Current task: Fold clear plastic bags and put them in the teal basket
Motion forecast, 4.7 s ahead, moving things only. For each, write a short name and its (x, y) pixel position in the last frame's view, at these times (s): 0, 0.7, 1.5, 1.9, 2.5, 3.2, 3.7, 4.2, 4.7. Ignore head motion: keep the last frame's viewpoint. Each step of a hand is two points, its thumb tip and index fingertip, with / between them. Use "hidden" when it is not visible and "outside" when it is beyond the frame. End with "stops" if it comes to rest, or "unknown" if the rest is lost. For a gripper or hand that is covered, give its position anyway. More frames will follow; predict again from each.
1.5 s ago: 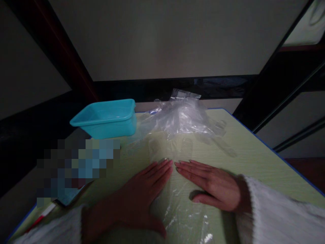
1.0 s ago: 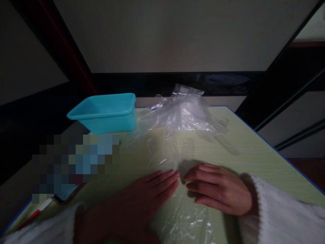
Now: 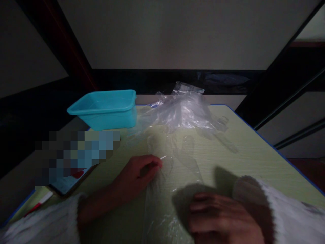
clear plastic disposable glove: (173, 182) (172, 175) (172, 152) (176, 150) (177, 152) (177, 151) (176, 150) stops
left hand: (158, 167)/(161, 169) (152, 161)/(162, 168) unknown
right hand: outside (204, 196)/(204, 204) (193, 140)/(195, 145) (183, 129)/(187, 133) (189, 147)/(190, 128) (195, 154)/(192, 132) (192, 157)/(188, 138) (190, 156)/(188, 140) (189, 154)/(188, 140)

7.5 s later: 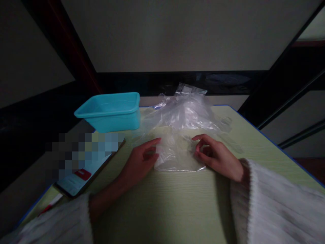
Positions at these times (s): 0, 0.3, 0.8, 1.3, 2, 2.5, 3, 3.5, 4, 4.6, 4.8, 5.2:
left hand: (160, 154)/(161, 140) (157, 154)/(162, 141) (158, 157)/(159, 142) (160, 157)/(160, 141) (176, 194)/(182, 165) (176, 196)/(181, 165) (170, 170)/(171, 152) (171, 171)/(169, 150) (168, 164)/(166, 146) (165, 161)/(160, 143) (165, 160)/(160, 143) (171, 169)/(170, 148)
right hand: (196, 153)/(192, 143) (196, 152)/(189, 148) (196, 152)/(187, 145) (195, 151)/(186, 144) (192, 149)/(184, 141) (189, 156)/(180, 144) (178, 174)/(169, 152) (178, 175)/(171, 154) (181, 167)/(175, 146) (181, 163)/(179, 144) (181, 164)/(179, 144) (179, 168)/(176, 146)

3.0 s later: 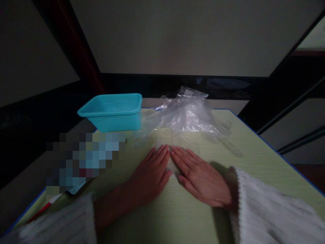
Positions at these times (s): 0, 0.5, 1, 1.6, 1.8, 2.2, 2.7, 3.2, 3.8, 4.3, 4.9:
left hand: (170, 171)/(172, 153) (171, 172)/(170, 152) (168, 166)/(166, 148) (165, 162)/(161, 144) (165, 162)/(161, 144) (171, 170)/(171, 150) (174, 175)/(172, 153) (169, 177)/(172, 172) (168, 178)/(170, 172) (167, 173)/(170, 170) (164, 157)/(167, 160)
right hand: (178, 176)/(170, 154) (177, 177)/(171, 155) (181, 169)/(176, 148) (181, 165)/(180, 146) (181, 166)/(179, 146) (179, 170)/(177, 148) (179, 172)/(175, 150) (195, 178)/(190, 178) (198, 171)/(191, 173) (199, 167)/(190, 166) (204, 153)/(201, 156)

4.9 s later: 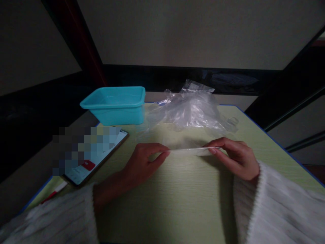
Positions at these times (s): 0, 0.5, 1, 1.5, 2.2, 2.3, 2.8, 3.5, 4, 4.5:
clear plastic disposable glove: (187, 150) (200, 169) (182, 178) (179, 173) (180, 169) (179, 168) (179, 168) (178, 169) stops
left hand: (167, 151)/(171, 155) (166, 159)/(172, 168) (163, 149)/(161, 156) (160, 143)/(160, 149) (160, 141)/(157, 149) (159, 140)/(157, 147) (167, 156)/(171, 143) (172, 171)/(171, 146) (168, 156)/(168, 139) (164, 150)/(166, 138)
right hand: (210, 148)/(207, 152) (233, 161)/(232, 163) (194, 151)/(198, 155) (194, 146)/(197, 150) (195, 143)/(200, 150) (195, 143)/(199, 149) (190, 160)/(182, 145) (187, 173)/(178, 147) (195, 155)/(183, 142) (198, 149)/(189, 145)

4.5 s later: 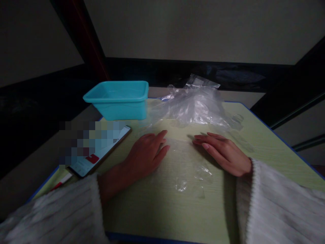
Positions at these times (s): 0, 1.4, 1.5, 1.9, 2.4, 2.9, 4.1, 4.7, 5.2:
clear plastic disposable glove: (180, 165) (174, 167) (173, 166) (177, 155) (181, 152) stops
left hand: (167, 145)/(169, 133) (166, 139)/(168, 131) (166, 139)/(168, 131) (163, 138)/(165, 131) (167, 141)/(171, 134) (166, 139)/(167, 131) stops
right hand: (203, 145)/(192, 141) (191, 172)/(176, 144) (191, 172)/(177, 144) (198, 166)/(189, 139) (201, 166)/(188, 142) (200, 167)/(187, 147) (211, 172)/(208, 175) (217, 170)/(211, 181) (215, 168)/(208, 178)

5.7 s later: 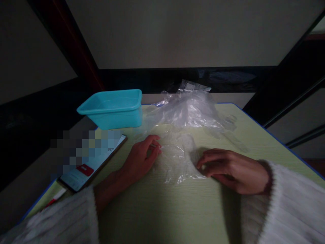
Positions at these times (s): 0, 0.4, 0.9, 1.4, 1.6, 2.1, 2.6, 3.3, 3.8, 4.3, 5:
left hand: (159, 146)/(161, 141) (159, 147)/(161, 141) (173, 172)/(184, 165) (177, 181)/(189, 168) (177, 181)/(187, 168) (176, 180)/(187, 168) (176, 179)/(188, 168) (172, 169)/(180, 157) (160, 152)/(164, 143) (157, 149)/(161, 143) (156, 148)/(160, 142)
right hand: (212, 173)/(209, 186) (205, 177)/(205, 184) (204, 175)/(203, 182) (206, 174)/(202, 180) (206, 174)/(204, 182) (205, 173)/(204, 180) (206, 173)/(198, 174) (200, 163)/(187, 159) stops

